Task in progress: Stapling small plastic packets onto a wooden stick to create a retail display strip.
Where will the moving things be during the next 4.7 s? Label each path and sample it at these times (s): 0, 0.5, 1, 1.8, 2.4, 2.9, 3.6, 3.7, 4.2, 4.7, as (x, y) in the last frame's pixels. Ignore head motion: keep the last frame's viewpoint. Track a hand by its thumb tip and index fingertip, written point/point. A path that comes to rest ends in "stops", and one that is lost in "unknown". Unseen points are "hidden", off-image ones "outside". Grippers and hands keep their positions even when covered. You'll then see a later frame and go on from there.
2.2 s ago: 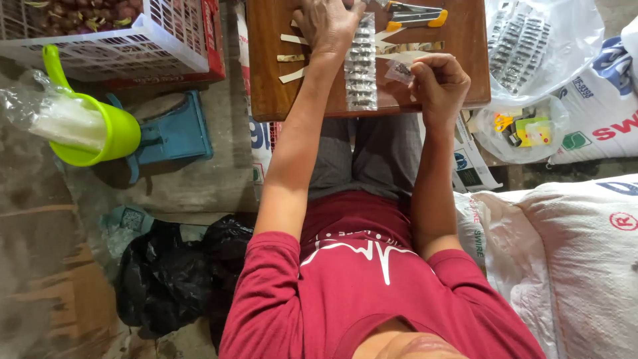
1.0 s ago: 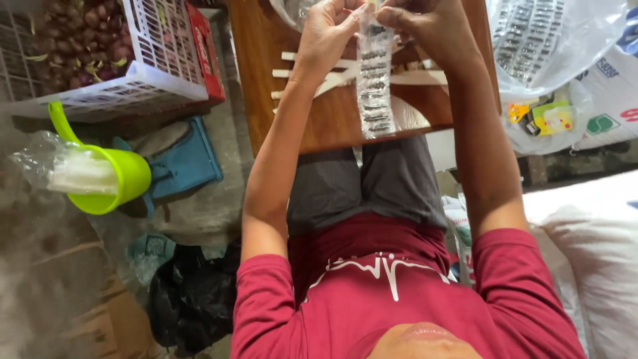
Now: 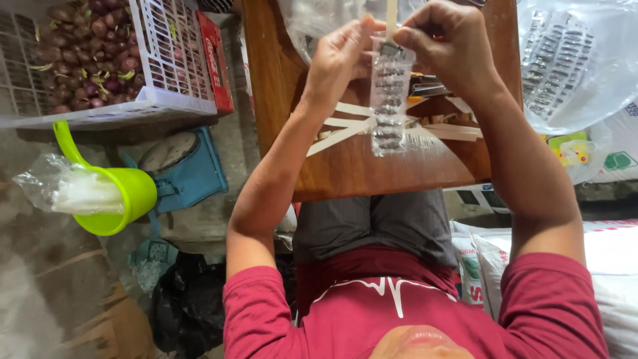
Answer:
strip of plastic packets on a stick: (390, 92) (399, 79) (395, 77) (394, 79) (390, 80) (388, 77) (387, 74) (387, 74) (386, 75) (391, 79)
small clear packet of peppercorns: (391, 50) (405, 37) (398, 35) (400, 37) (399, 35) (397, 33) (393, 29) (393, 29) (390, 28) (398, 35)
left hand: (367, 27)/(388, 33) (404, 55)/(401, 34) (397, 42)/(398, 33) (400, 41)/(399, 39) (398, 41)/(397, 40) (394, 36)/(393, 34) (391, 35)/(391, 32) (393, 34)/(392, 32) (388, 32)/(389, 32) (397, 43)/(397, 36)
right hand: (393, 36)/(404, 36) (409, 24)/(421, 24) (409, 20)/(415, 21) (405, 26)/(414, 28) (405, 22)/(409, 27) (412, 16)/(418, 22) outside/(447, 3) outside/(437, 6) (432, 41)/(444, 41) (445, 4)/(434, 28)

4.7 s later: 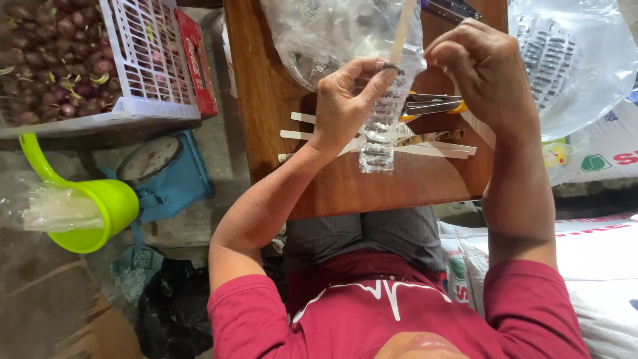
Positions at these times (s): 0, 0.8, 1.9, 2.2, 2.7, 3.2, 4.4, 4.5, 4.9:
strip of plastic packets on a stick: (385, 110) (380, 110) (391, 113) (392, 116) (392, 118) (389, 118) (374, 109) (365, 101) (338, 108)
yellow and metal stapler: (433, 106) (433, 106) (458, 65) (454, 73) (454, 76) (448, 77) (433, 104) (425, 120) (436, 129)
small clear packet of peppercorns: (393, 68) (388, 65) (402, 76) hidden hidden hidden hidden hidden hidden
left hand: (392, 77)/(391, 68) (387, 72)/(385, 65) (401, 82)/(401, 75) (406, 87)/(401, 78) (407, 90)/(404, 79) (404, 90)/(400, 79) (382, 75)/(380, 72) (362, 68)/(359, 72) (331, 73)/(325, 74)
right hand: (441, 40)/(429, 61) (421, 96)/(431, 82) (433, 85)/(431, 48) (415, 101)/(425, 63) (419, 100)/(418, 69) (419, 94)/(416, 69) (417, 119)/(423, 95) (413, 136)/(414, 111) (404, 84)/(403, 77)

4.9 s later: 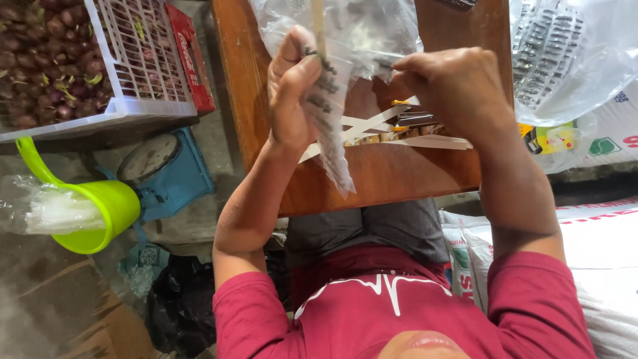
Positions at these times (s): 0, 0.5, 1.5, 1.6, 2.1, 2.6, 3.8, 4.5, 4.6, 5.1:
strip of plastic packets on a stick: (326, 105) (346, 91) (376, 100) (377, 99) (378, 105) (387, 114) (391, 116) (389, 118) (390, 118) (383, 121)
small clear packet of peppercorns: (379, 65) (388, 63) (423, 48) (420, 52) (429, 39) (415, 64) (407, 68) (406, 69) stops
left hand: (315, 68)/(310, 69) (336, 53)/(329, 64) (375, 60)/(371, 62) (378, 61)/(374, 60) (382, 66)/(379, 63) (394, 80)/(396, 65) (386, 78)/(396, 79) (393, 90)/(403, 70) (392, 88)/(400, 72) (391, 77)/(395, 75)
right hand: (399, 74)/(397, 67) (373, 93)/(398, 40) (426, 34)/(438, 36) (424, 31)/(432, 38) (435, 24)/(449, 33) (415, 49)/(423, 44) (401, 55)/(417, 51) (400, 56)/(414, 52) (399, 57)/(412, 54) (402, 54)/(408, 44)

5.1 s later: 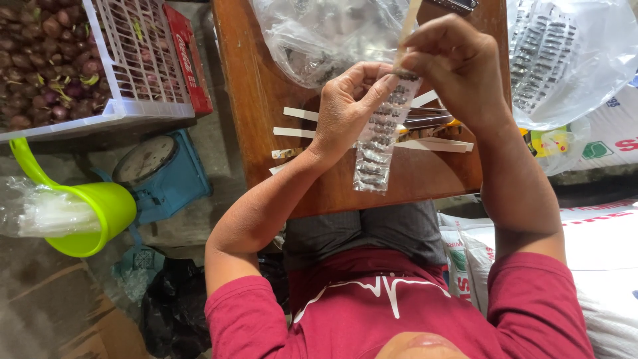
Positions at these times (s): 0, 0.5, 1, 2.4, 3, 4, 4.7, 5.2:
strip of plastic packets on a stick: (384, 122) (384, 121) (385, 121) (387, 123) (385, 124) (381, 125) (380, 133) (378, 133)
yellow and metal stapler: (429, 120) (429, 120) (429, 120) (429, 120) (429, 120) (448, 83) (434, 82) (429, 82)
left hand: (393, 79)/(396, 76) (394, 82)/(397, 74) (396, 83)/(400, 75) (379, 71)/(394, 68) (393, 82)/(396, 76) (390, 84)/(394, 76) (398, 89)/(400, 79) (395, 88)/(398, 77)
right hand: (403, 56)/(410, 47) (404, 54)/(410, 59) (400, 54)/(414, 65) (396, 54)/(411, 59) (397, 55)/(406, 63) (437, 97)/(441, 65) (412, 94)/(411, 67) (402, 96)/(404, 66)

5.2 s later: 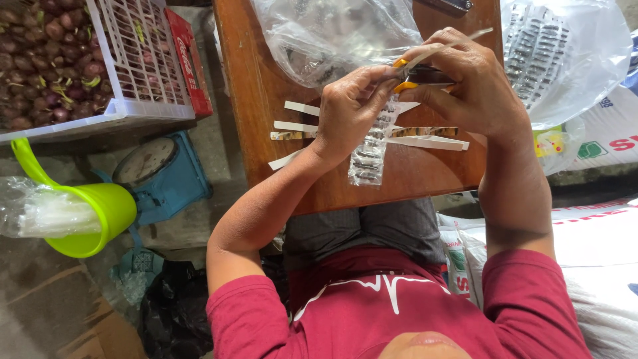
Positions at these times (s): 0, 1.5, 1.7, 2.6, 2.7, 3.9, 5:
strip of plastic packets on a stick: (377, 128) (368, 128) (366, 129) (365, 131) (366, 131) (353, 110) (334, 101)
yellow and metal stapler: (427, 75) (418, 77) (419, 77) (414, 75) (416, 73) (404, 95) (425, 103)
left hand: (393, 83)/(396, 72) (386, 82)/(387, 70) (388, 91)/(392, 67) (396, 87)/(407, 48) (399, 91)/(406, 42) (367, 56)/(369, 62) (320, 40)/(369, 45)
right hand: (400, 90)/(402, 61) (392, 87)/(398, 64) (395, 87)/(395, 66) (394, 78)/(394, 65) (400, 77)/(397, 63) (388, 118)/(390, 86) (386, 88)/(384, 85)

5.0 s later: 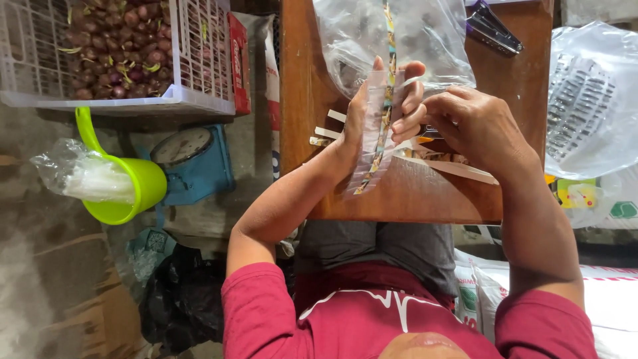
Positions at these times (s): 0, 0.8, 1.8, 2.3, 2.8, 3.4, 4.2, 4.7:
strip of plastic packets on a stick: (382, 118) (365, 122) (369, 124) (367, 126) (377, 131) (400, 130) (388, 136) (387, 141)
small clear packet of peppercorns: hidden hidden hidden hidden hidden (421, 102) (433, 93) (432, 107)
left hand: (379, 61)/(425, 72) (378, 59)/(389, 79) (377, 58)/(387, 79) (372, 57)/(383, 76) (388, 59)/(396, 82) (404, 71)/(408, 87) (418, 85)/(422, 92) (427, 93)/(432, 110)
right hand: (430, 114)/(430, 111) (413, 93)/(413, 86) (384, 104)/(381, 88) (383, 109)/(381, 92) (381, 109)/(382, 88) (414, 102)/(438, 89) (426, 102)/(446, 77) (440, 97)/(449, 93)

